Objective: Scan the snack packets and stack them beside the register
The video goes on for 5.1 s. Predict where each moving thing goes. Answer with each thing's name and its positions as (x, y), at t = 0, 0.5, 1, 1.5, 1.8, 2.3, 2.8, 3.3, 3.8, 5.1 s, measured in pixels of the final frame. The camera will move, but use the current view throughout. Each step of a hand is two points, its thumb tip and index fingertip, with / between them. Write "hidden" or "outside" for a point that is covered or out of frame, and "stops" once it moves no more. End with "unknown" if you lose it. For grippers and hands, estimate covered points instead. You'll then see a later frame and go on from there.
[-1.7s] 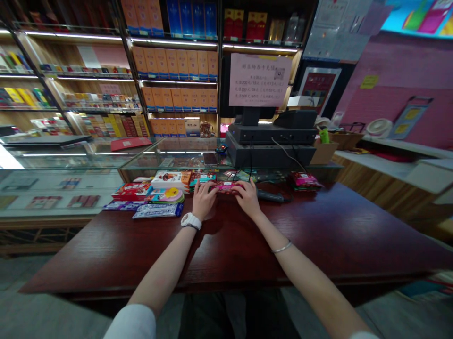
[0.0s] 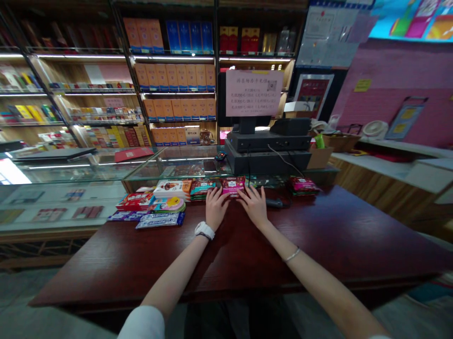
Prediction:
pink and maroon snack packet: (233, 186) (274, 181) (301, 181) (301, 184) (300, 183) (298, 181) (300, 180) (304, 181) stops
left hand: (227, 200)/(228, 194) (270, 196)/(274, 190) (302, 199)/(306, 194) (305, 199)/(307, 193) (303, 196)/(305, 190) (301, 197)/(305, 185) (302, 199)/(307, 184) (288, 195)/(289, 180) (254, 199)/(255, 184) (201, 203)/(196, 191)
right hand: (238, 199)/(237, 190) (282, 193)/(279, 186) (315, 194)/(310, 186) (313, 194)/(308, 187) (313, 191)/(307, 185) (314, 188)/(307, 181) (315, 191)/(311, 178) (302, 190)/(297, 177) (267, 196)/(261, 183) (211, 201)/(210, 189)

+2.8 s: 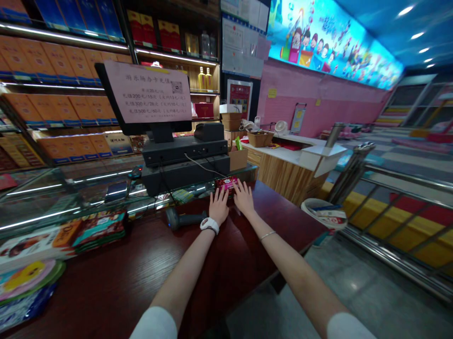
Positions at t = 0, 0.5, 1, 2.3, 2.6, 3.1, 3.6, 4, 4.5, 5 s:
teal and maroon snack packet: (101, 225) (101, 225) (101, 225) (101, 225) (104, 227) (109, 230) (108, 230) (117, 222) (143, 209) (138, 216)
left hand: (226, 207)/(229, 190) (209, 209)/(209, 191) (168, 227)/(168, 207) (91, 256)/(83, 239) (88, 258)/(85, 240) (91, 253)/(89, 240) (97, 251)/(94, 240) (101, 247)/(100, 238) (130, 230)/(129, 223) (125, 238)/(128, 227)
right hand: (237, 194)/(232, 182) (222, 200)/(216, 186) (183, 219)/(176, 205) (116, 244)/(114, 227) (118, 243)/(114, 228) (112, 243)/(116, 226) (115, 242)/(116, 227) (124, 237)/(125, 221) (148, 225)/(149, 211) (148, 230)/(145, 217)

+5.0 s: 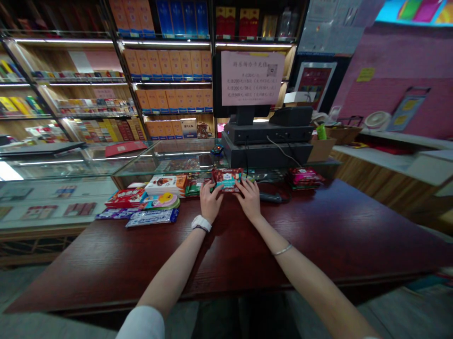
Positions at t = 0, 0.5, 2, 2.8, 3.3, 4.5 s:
teal and maroon snack packet: (227, 180) (230, 182) (226, 194) (227, 191) (224, 188) (223, 188)
black handheld barcode scanner: (267, 197) (267, 197) (267, 197) (267, 197) (267, 197) (255, 195)
left hand: (220, 193)/(223, 185) (219, 193)/(225, 186) (219, 188)/(217, 181) (220, 202)/(224, 194) stops
right hand: (236, 192)/(234, 182) (241, 192)/(235, 186) (235, 202)/(226, 190) (237, 201)/(229, 191) (248, 193)/(244, 179) (263, 201)/(254, 190)

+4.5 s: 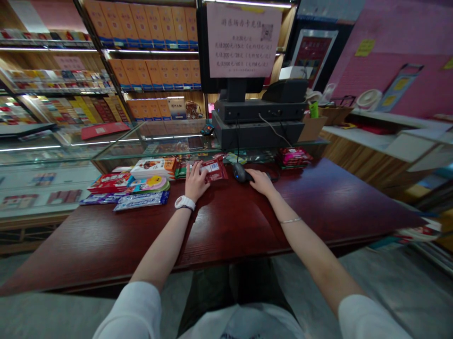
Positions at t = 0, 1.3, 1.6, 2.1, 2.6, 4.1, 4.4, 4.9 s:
black handheld barcode scanner: (245, 175) (230, 171) (230, 171) (235, 172) (241, 175) (253, 178) stops
right hand: (252, 181)/(244, 170) (235, 179)/(229, 166) (235, 180)/(229, 166) (239, 179)/(235, 162) (244, 181)/(238, 165) (223, 170)/(219, 164) (224, 168)/(221, 167) (224, 172)/(218, 167)

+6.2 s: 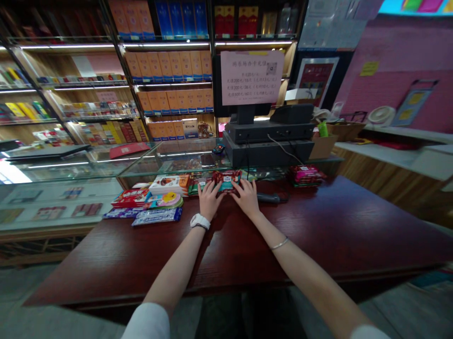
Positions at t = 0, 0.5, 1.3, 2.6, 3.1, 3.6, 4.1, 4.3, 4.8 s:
teal and maroon snack packet: (227, 181) (234, 177) (301, 172) (307, 170) stops
left hand: (223, 193)/(221, 182) (229, 191)/(229, 182) (297, 184)/(296, 174) (302, 188)/(307, 177) (303, 187)/(308, 174) (301, 187)/(305, 173) (291, 189)/(294, 174) (277, 189)/(280, 175) (230, 196)/(232, 182)
right hand: (232, 192)/(232, 182) (238, 189)/(237, 178) (308, 184)/(307, 172) (319, 176)/(314, 174) (314, 187)/(311, 172) (319, 187)/(316, 170) (302, 189)/(299, 171) (287, 190)/(283, 171) (245, 192)/(240, 175)

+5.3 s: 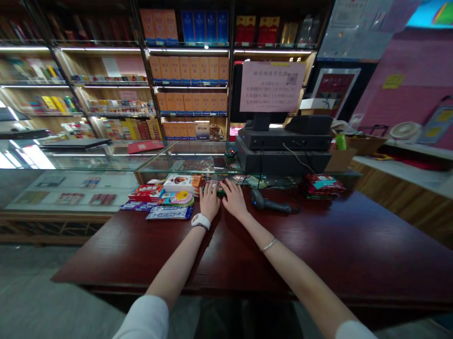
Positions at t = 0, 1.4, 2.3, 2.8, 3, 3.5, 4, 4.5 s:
green and maroon snack packet: (219, 190) (215, 191) (216, 191) (218, 185) (222, 182) (234, 184) (233, 184) (233, 191)
left hand: (217, 198)/(217, 185) (212, 199)/(208, 189) (211, 200)/(209, 190) (215, 195)/(213, 188) (218, 194)/(218, 186) (228, 196)/(230, 191) (226, 197)/(228, 191) (224, 197)/(229, 192)
right hand: (226, 198)/(220, 184) (223, 199)/(221, 189) (223, 199)/(221, 191) (226, 195)/(224, 186) (232, 193)/(229, 184) (244, 196)/(241, 187) (244, 197)/(239, 189) (245, 197)/(238, 191)

